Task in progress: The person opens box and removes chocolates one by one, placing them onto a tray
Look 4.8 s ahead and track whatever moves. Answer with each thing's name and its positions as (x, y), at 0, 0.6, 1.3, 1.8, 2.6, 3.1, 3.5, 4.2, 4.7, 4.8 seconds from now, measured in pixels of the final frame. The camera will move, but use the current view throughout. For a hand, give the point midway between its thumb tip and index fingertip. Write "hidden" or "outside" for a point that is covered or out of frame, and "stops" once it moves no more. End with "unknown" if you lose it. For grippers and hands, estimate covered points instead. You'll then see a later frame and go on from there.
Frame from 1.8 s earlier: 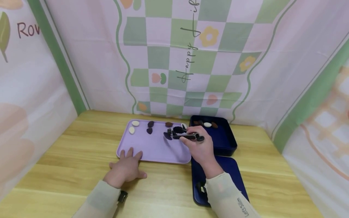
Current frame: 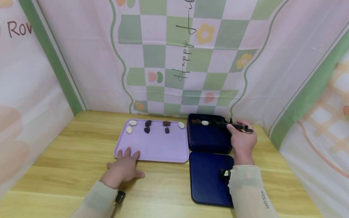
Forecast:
black kitchen tongs: (230, 125) (232, 126) (232, 124) (221, 119) (190, 135) (188, 136) (188, 136) (219, 121) (215, 125) (215, 125)
brown oval chocolate: hidden hidden hidden (200, 111) (180, 129) stops
right hand: (238, 123) (239, 123) (239, 120) (229, 118) (194, 136) (192, 137) (192, 137) (226, 119) (220, 124) (219, 125)

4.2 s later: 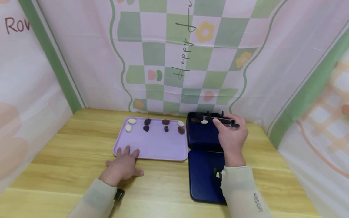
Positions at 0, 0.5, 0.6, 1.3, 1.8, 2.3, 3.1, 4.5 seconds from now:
black kitchen tongs: (218, 120) (214, 124) (214, 124) (214, 124) (217, 125) (217, 125) (205, 117) (165, 126)
dark oval chocolate: (197, 121) (197, 121) (197, 121) (200, 125) (201, 128) (201, 128) (180, 114) (152, 131)
right hand: (225, 118) (220, 123) (218, 123) (219, 123) (222, 124) (223, 123) (216, 115) (171, 125)

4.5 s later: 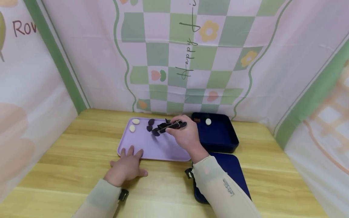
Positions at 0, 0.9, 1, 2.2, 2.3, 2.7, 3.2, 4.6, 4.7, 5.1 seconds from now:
black kitchen tongs: (169, 127) (145, 134) (143, 135) (181, 121) (192, 119) (219, 116) (220, 119) (222, 116) (219, 114) (187, 121)
dark oval chocolate: (155, 131) (130, 138) stops
white oval chocolate: (208, 122) (208, 122) (208, 122) (208, 122) (208, 122) (208, 122) (208, 122) hidden hidden (168, 114)
right hand: (175, 125) (152, 133) (151, 134) (190, 119) (200, 117) (228, 113) (228, 118) (228, 114) (224, 113) (194, 121)

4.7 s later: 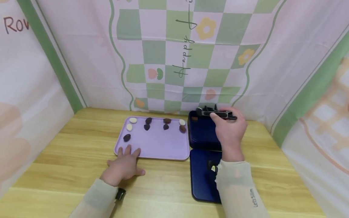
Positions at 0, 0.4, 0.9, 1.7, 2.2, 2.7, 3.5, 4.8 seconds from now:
black kitchen tongs: (216, 113) (184, 120) (165, 131) (161, 136) (192, 117) (215, 115) (204, 111) (221, 114)
white oval chocolate: hidden (165, 113) (147, 127) (145, 136) stops
brown rectangular chocolate: (195, 119) (195, 119) (195, 119) (195, 119) (195, 119) (195, 119) (195, 119) (211, 124)
right hand: (222, 111) (191, 120) (172, 132) (168, 136) (200, 116) (223, 112) (209, 110) (226, 111)

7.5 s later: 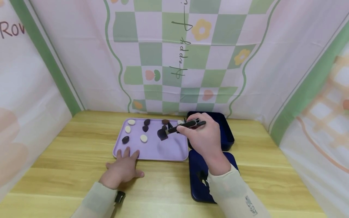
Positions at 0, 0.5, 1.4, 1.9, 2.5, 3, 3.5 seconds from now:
black kitchen tongs: (182, 127) (188, 122) (261, 113) (263, 133) (265, 136) (267, 148) (263, 157)
right hand: (189, 125) (199, 121) (273, 111) (274, 128) (279, 138) (284, 154) (289, 170)

